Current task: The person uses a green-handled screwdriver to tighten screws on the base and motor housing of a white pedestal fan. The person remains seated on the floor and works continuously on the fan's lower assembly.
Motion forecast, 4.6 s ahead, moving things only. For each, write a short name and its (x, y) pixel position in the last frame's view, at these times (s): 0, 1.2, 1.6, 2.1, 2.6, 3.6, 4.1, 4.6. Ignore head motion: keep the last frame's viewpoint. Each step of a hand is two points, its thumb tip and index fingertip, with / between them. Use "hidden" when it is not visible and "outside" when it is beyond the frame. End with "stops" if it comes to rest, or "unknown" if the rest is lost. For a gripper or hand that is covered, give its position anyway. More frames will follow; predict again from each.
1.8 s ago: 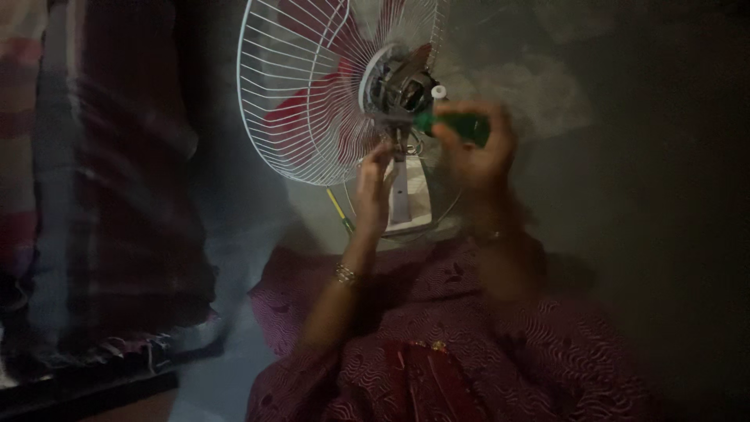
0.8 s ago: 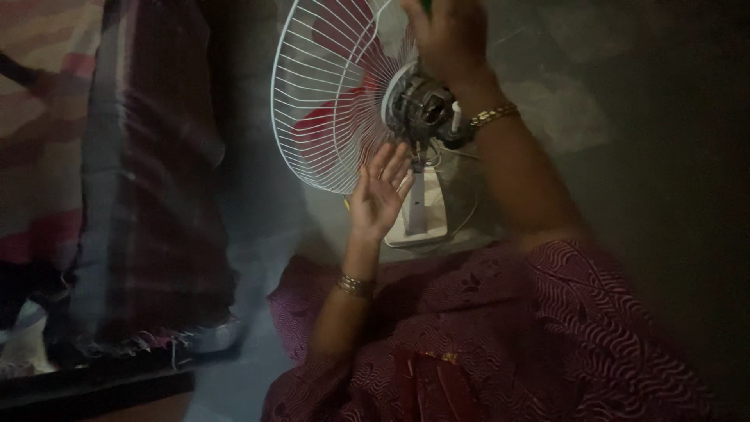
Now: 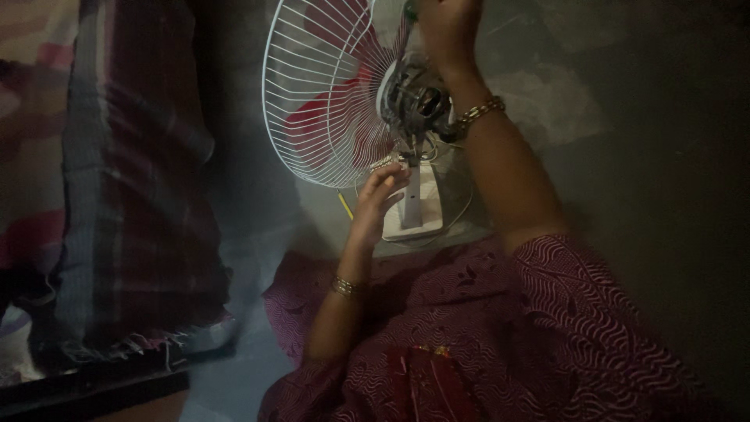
green-handled screwdriver: (409, 16) (402, 31) (387, 38) (439, 49) (412, 187) (406, 170) (411, 166) (405, 171)
left hand: (392, 177)/(398, 165) (400, 182)/(403, 175) (411, 182)/(412, 171) (399, 177)/(402, 171) (412, 163)/(428, 162) (407, 175)/(414, 177) (412, 194)/(427, 191) (403, 197)/(408, 186)
right hand: outside (393, 36)/(412, 2) (381, 41)/(392, 13) (460, 66)/(469, 57) (406, 233)/(416, 217) (408, 207)/(409, 199) (417, 203)/(405, 214) (412, 208)/(403, 218)

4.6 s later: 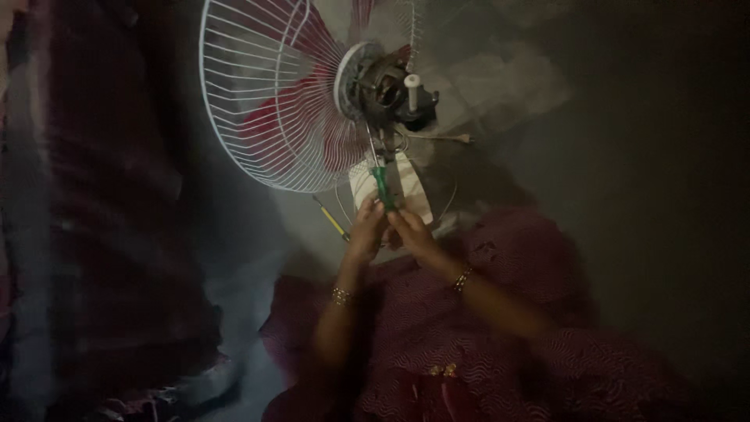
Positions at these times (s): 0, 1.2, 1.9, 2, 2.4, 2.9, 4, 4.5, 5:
left hand: (380, 203)/(385, 189) (371, 188)/(376, 174) (376, 191)/(395, 191) (378, 194)/(397, 193) (379, 196)/(404, 190) (387, 191)/(404, 196) (376, 189)/(399, 182) (384, 191)/(400, 189) (384, 193)/(387, 192)
right hand: (392, 212)/(384, 223) (376, 213)/(388, 192) (384, 203)/(393, 188) (385, 203)/(395, 196) (389, 205)/(393, 202) (393, 208)/(399, 201) (386, 211)/(385, 201) (385, 212)/(390, 204) (387, 213)/(391, 205)

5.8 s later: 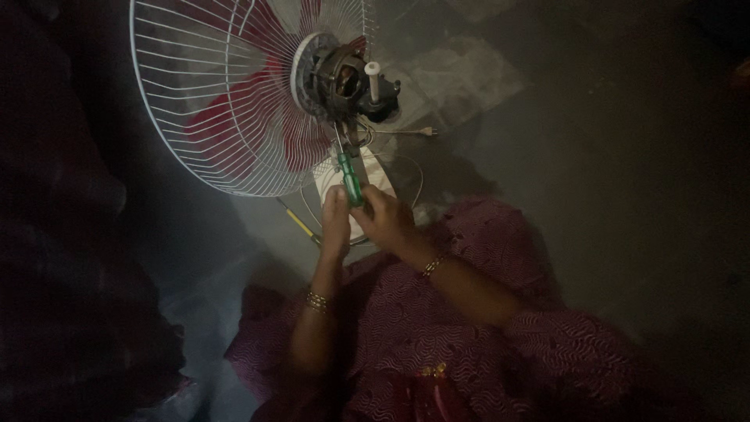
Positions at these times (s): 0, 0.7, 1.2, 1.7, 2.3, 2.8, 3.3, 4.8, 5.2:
left hand: (342, 188)/(354, 193) (339, 187)/(351, 189) (341, 193)/(364, 185) (337, 184)/(351, 190) (343, 188)/(368, 189) (355, 191)/(368, 194) (351, 192)/(371, 195) (355, 198)/(358, 184) (359, 195)/(352, 177)
right hand: (352, 208)/(359, 194) (353, 211)/(356, 184) (356, 204)/(363, 199) (356, 201)/(356, 207) (360, 203)/(357, 212) (358, 203)/(358, 212) (362, 202)/(361, 208) (367, 207)/(364, 213) (363, 210)/(366, 199)

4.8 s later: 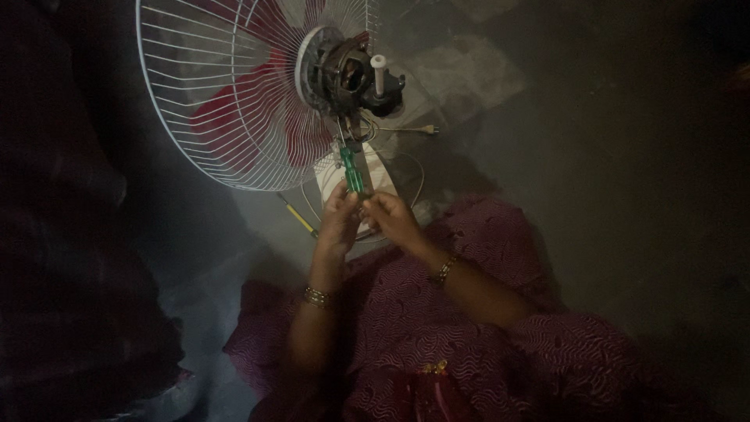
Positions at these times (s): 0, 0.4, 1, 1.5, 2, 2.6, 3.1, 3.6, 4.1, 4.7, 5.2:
left hand: (357, 194)/(360, 180) (361, 191)/(353, 173) (366, 194)/(344, 171) (355, 188)/(351, 175) (364, 194)/(358, 175) (361, 196)/(357, 178) (355, 191)/(354, 173) (343, 189)/(366, 181) (349, 189)/(358, 190) (345, 185)/(358, 191) (343, 183)/(360, 191)
right hand: (369, 204)/(365, 210) (364, 207)/(367, 196) (360, 211)/(364, 189) (365, 201)/(361, 197) (372, 194)/(365, 193) (368, 198)/(362, 198) (360, 196)/(355, 190) (357, 197)/(351, 206) (357, 199)/(356, 205) (354, 205)/(354, 195) (361, 195)/(354, 199)

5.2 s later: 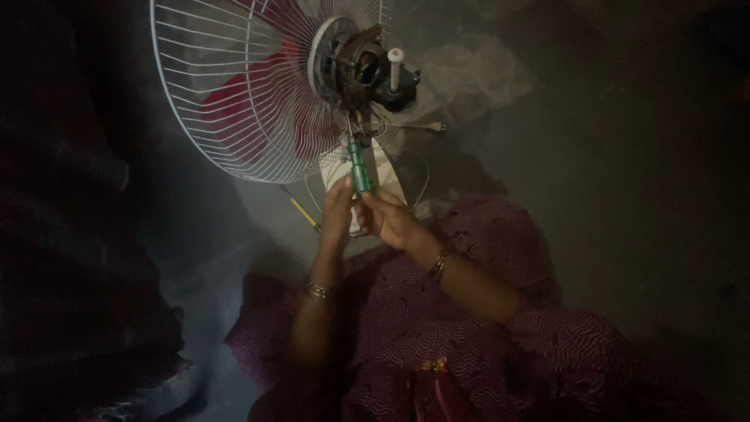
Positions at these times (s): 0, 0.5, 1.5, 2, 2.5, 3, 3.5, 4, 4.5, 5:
green-handled screwdriver: (355, 155) (354, 155) (363, 158) (359, 164) (361, 167) (363, 173) (365, 169) (363, 168) (361, 171) (362, 176)
left hand: (349, 179)/(365, 188) (348, 180)/(364, 182) (365, 188)/(373, 186) (365, 186)/(374, 187) (365, 187)/(376, 184) (359, 187)/(385, 182) (361, 180)/(382, 178) (365, 185)/(375, 178) (373, 190)/(375, 181) (295, 167)/(275, 144)
right hand: (366, 192)/(359, 196) (369, 187)/(361, 193) (383, 178)/(360, 198) (373, 200)/(365, 195) (383, 194)/(371, 196) (378, 204)/(362, 213) (383, 200)/(371, 213) (373, 204)/(362, 212) (374, 206)/(364, 200) (378, 212)/(370, 209)

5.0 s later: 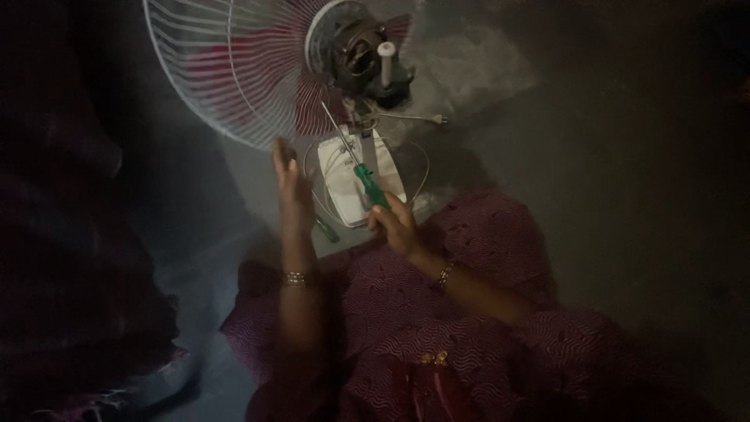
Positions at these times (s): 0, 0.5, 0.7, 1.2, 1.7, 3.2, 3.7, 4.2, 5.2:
green-handled screwdriver: (361, 171) (395, 185) (419, 186) (455, 163) (484, 149) (397, 168) (375, 179) (370, 167) (374, 160)
white fan with red blades: (328, 54) (347, 53) (349, 57) (340, 58) (359, 93) (346, 95) stops
left hand: (292, 160)/(273, 136) (348, 174)/(329, 146) (391, 185)/(359, 166) (369, 157)/(358, 144) (352, 193)/(352, 179) (382, 163)/(389, 149) (382, 174)/(370, 159) (387, 185)/(379, 177) (389, 192)/(385, 176)
right hand: (377, 208)/(368, 205) (421, 215)/(404, 210) (447, 209)/(429, 206) (478, 192)/(465, 184) (516, 158)/(520, 148) (410, 191)/(415, 172) (374, 207)/(382, 197) (392, 178)/(381, 183) (392, 189)/(391, 180)

